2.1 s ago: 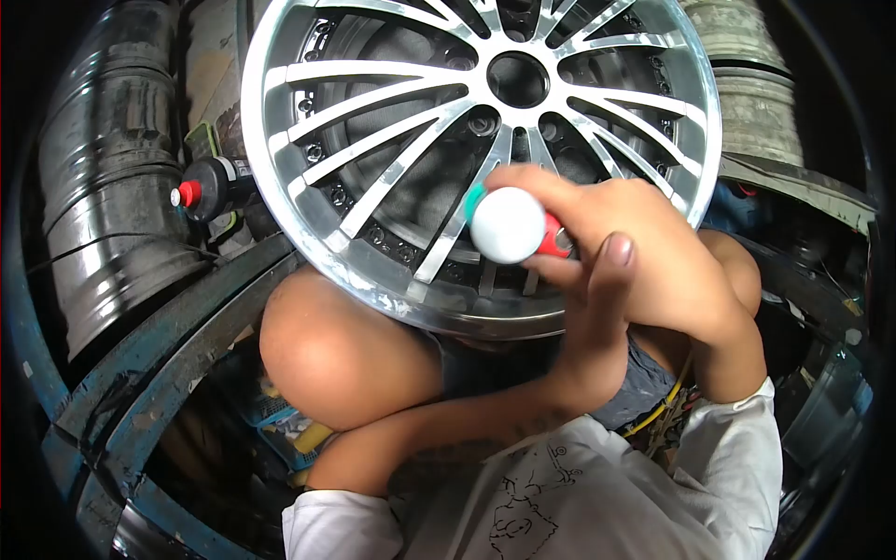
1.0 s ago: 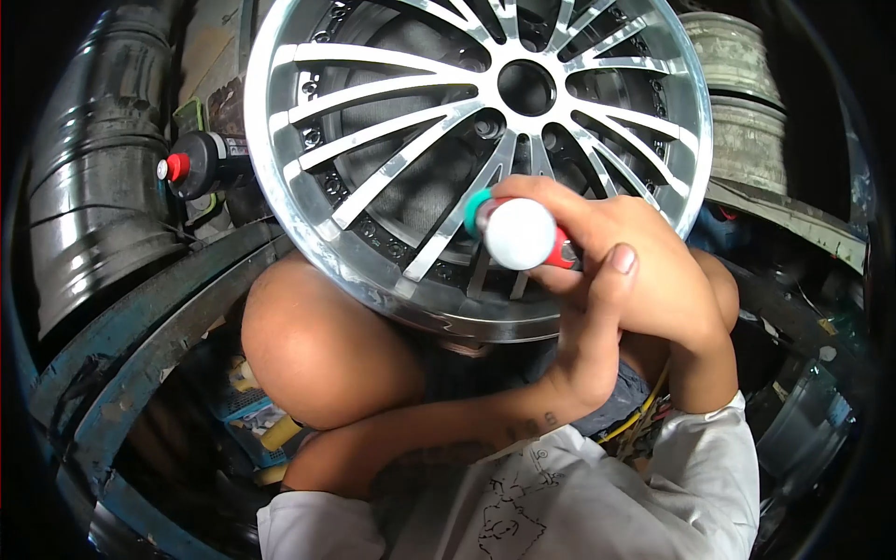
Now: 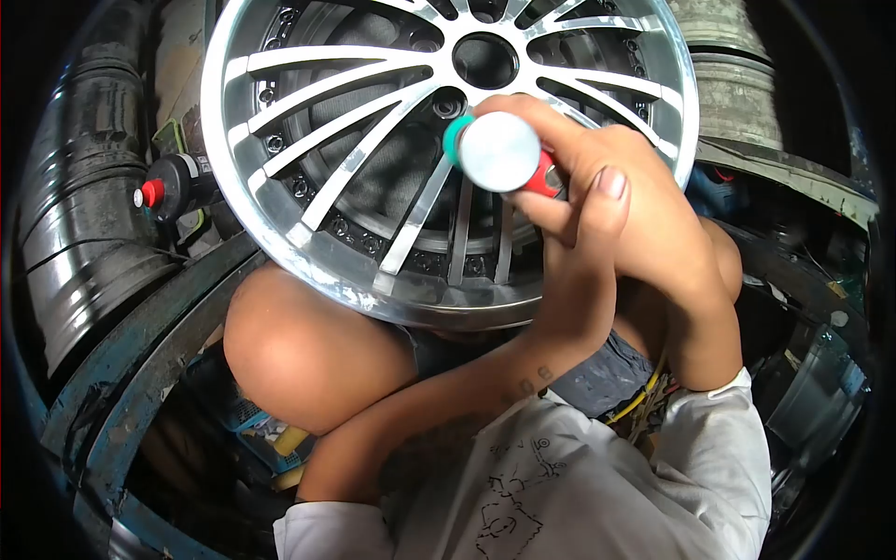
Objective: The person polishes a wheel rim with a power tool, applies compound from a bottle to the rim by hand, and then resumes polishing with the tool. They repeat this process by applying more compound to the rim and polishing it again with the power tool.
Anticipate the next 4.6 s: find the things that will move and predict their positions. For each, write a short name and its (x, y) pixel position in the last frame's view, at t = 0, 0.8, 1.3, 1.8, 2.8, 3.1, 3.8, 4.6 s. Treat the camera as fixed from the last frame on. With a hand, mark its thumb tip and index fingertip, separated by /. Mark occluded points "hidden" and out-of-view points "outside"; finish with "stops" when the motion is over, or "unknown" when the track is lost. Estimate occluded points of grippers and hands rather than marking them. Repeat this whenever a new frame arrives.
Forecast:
red pneumatic polisher with green pad: (501, 153) (482, 164) (513, 180) (504, 140) (504, 211) (507, 200) (459, 212) (494, 209)
left hand: (603, 157)/(595, 147) (589, 184)/(577, 156) (623, 210)/(608, 183) (605, 164)/(589, 144) (609, 230)/(602, 204) (615, 225)/(591, 187) (568, 233)/(538, 188) (598, 227)/(602, 207)
right hand: (532, 196)/(497, 122) (499, 212)/(470, 135) (522, 227)/(498, 152) (511, 192)/(490, 116) (530, 250)/(494, 180) (529, 245)/(493, 164) (489, 255)/(448, 171) (524, 252)/(476, 172)

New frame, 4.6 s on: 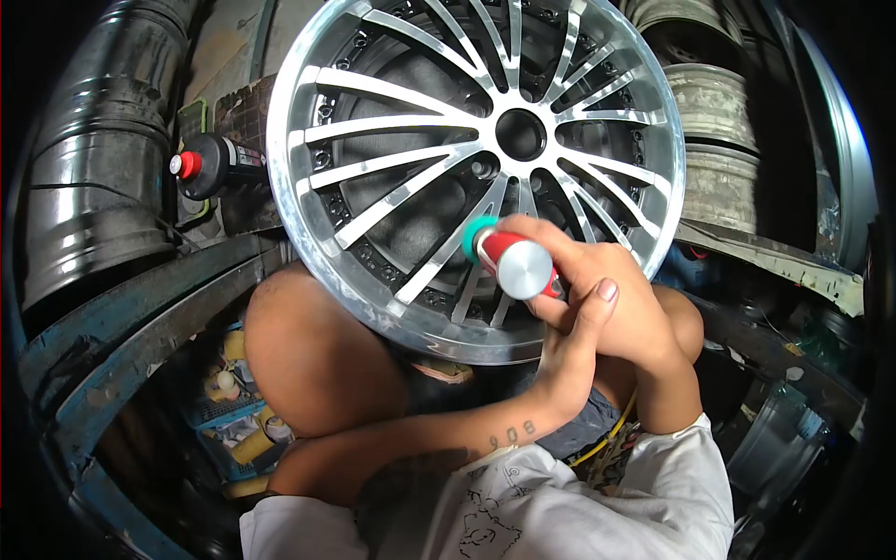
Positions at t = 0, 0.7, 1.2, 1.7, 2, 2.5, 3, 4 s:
red pneumatic polisher with green pad: (515, 262) (479, 278) (535, 208) (511, 237) (540, 201) (516, 286) (632, 368) (521, 280)
left hand: (596, 285)/(594, 271) (575, 267)/(561, 239) (610, 243)/(581, 213) (577, 273)/(553, 242) (613, 247)/(587, 213) (597, 311)/(612, 312) (631, 469)/(567, 433) (596, 348)/(585, 279)
right hand: (535, 298)/(511, 230) (502, 304)/(480, 238) (541, 251)/(536, 181) (533, 281)/(516, 210) (552, 244)/(545, 176) (536, 320)/(514, 263) (606, 396)/(643, 343) (529, 326)/(523, 254)

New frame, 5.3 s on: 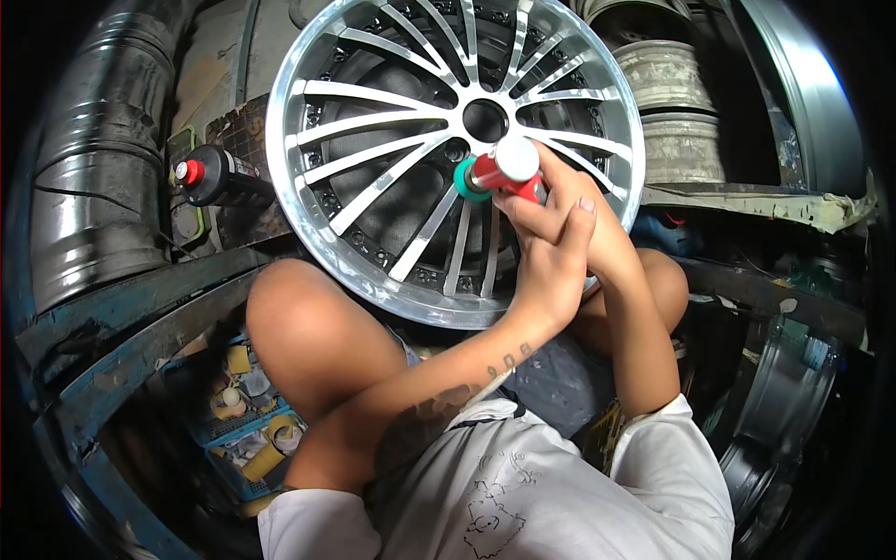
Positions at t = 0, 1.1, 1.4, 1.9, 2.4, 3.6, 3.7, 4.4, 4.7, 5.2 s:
red pneumatic polisher with green pad: (505, 168) (459, 242) (498, 173) (515, 172) (610, 382) (540, 426) stops
black compound bottle with red cap: (221, 178) (221, 178) (221, 178) (221, 178) (221, 178) outside (312, 27) (323, 51) (257, 44) (267, 42)
left hand: (583, 205)/(559, 177) (542, 265)/(517, 234) (563, 216)/(545, 203) (592, 223)/(557, 182) (504, 203)/(494, 130) (235, 8)/outside outside outside (154, 11)/outside outside
right hand: (504, 204)/(503, 157) (479, 277)/(457, 224) (494, 217)/(496, 161) (518, 211)/(517, 168) (604, 420)/(621, 367) (533, 257)/(572, 138) (508, 237)/(577, 107) (524, 200)/(518, 119) (574, 227)/(473, 163) (571, 211)/(460, 171)

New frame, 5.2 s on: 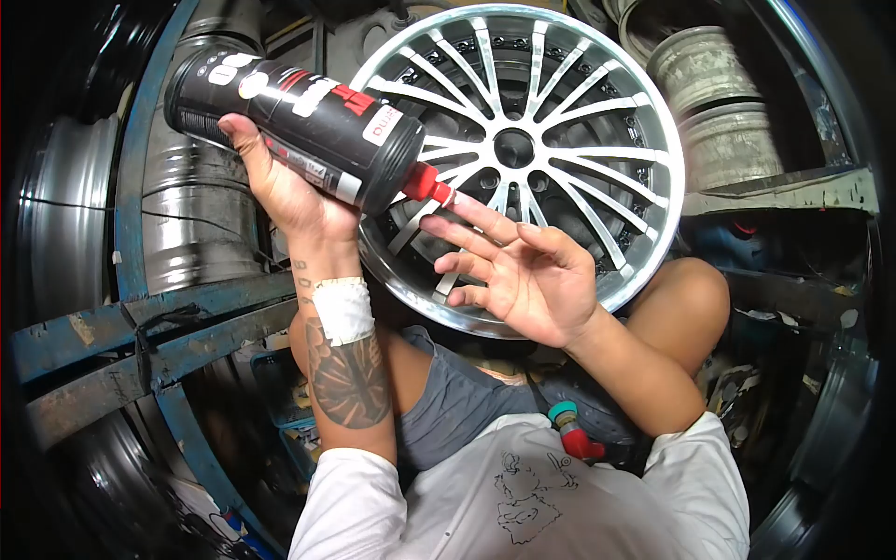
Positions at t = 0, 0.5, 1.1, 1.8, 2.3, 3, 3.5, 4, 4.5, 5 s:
black compound bottle with red cap: (297, 129) (296, 159) (279, 192) (299, 187) (318, 170) (318, 159) (295, 182) (278, 224) (286, 229) (301, 196)
left hand: (213, 128)/(278, 81) (226, 141)/(268, 102) (217, 141)/(257, 117) (240, 131)/(287, 113) (251, 126)/(285, 102) (240, 119)/(288, 92) (228, 134)/(265, 104) (222, 145)/(256, 121) (229, 142)/(258, 120) (239, 139)/(268, 114)
right hand: (531, 224)/(446, 201) (488, 278)/(452, 264) (485, 291)/(444, 277) (503, 276)/(451, 266) (477, 294)/(443, 284) (496, 235)/(440, 213) (488, 283)/(454, 272) (490, 298)/(449, 287) (479, 293)/(446, 281) (489, 296)/(457, 287)

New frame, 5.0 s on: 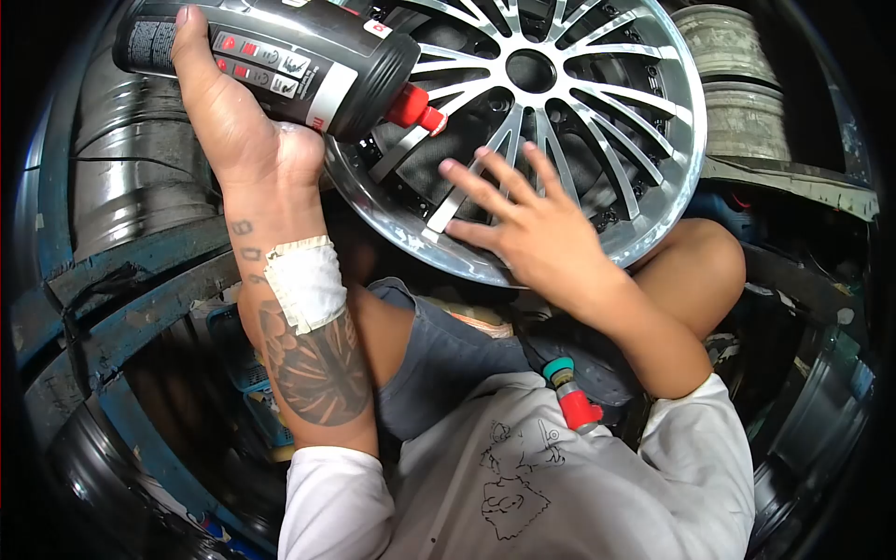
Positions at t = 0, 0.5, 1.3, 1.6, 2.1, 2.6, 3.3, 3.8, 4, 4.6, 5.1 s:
red pneumatic polisher with green pad: (574, 403) (574, 403) (574, 403) (574, 403) (574, 403) (574, 403) (574, 403) (580, 425) (592, 429) (596, 337) (595, 301)
black compound bottle with red cap: (274, 59) (292, 49) (298, 34) (266, 55) (252, 116) (262, 157) (265, 146) stops
left hand: (190, 22)/outside (192, 12)/outside (182, 11)/outside (170, 44)/(234, 10) (235, 90)/(255, 95) (245, 119)/(241, 138) (239, 47)/(224, 54) (559, 422)/(577, 412) (574, 422)/(590, 410) (597, 341)/(627, 324) (584, 303)/(630, 278)
right hand: (497, 236)/(458, 224) (497, 228)/(450, 209) (533, 217)/(455, 137) (514, 215)/(458, 179) (526, 189)/(482, 160) (520, 230)/(475, 205) (528, 219)/(488, 180) (582, 176)/(544, 124) (557, 174)/(515, 128) (679, 215)/(614, 166) (642, 244)/(637, 178)

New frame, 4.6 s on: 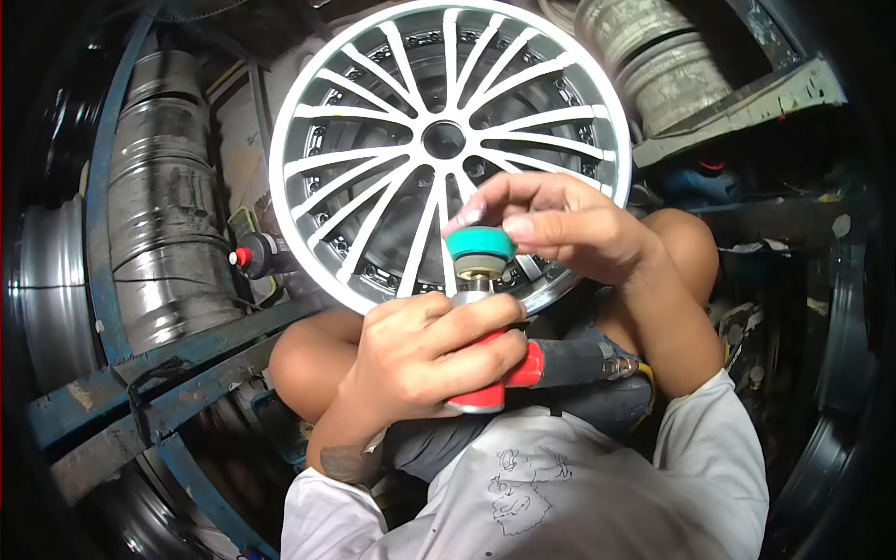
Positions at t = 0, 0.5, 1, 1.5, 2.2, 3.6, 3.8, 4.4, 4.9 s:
red pneumatic polisher with green pad: (493, 357) (492, 323) (532, 202) (442, 251) (441, 262) stops
left hand: (498, 361)/(508, 340) (475, 331)/(496, 301) (543, 289)/(529, 257) (449, 274)/(460, 259) (447, 284)/(459, 268) (445, 286)/(455, 266) (448, 285)/(461, 262) (447, 281)/(459, 253) (456, 281)/(466, 259)
right hand: (509, 234)/(461, 216) (519, 266)/(511, 208) (524, 287)/(524, 252) (456, 308)/(444, 283) (445, 320)/(436, 289) (446, 316)/(438, 286) (451, 313)/(443, 285) (448, 317)/(441, 289) (454, 318)/(446, 294)

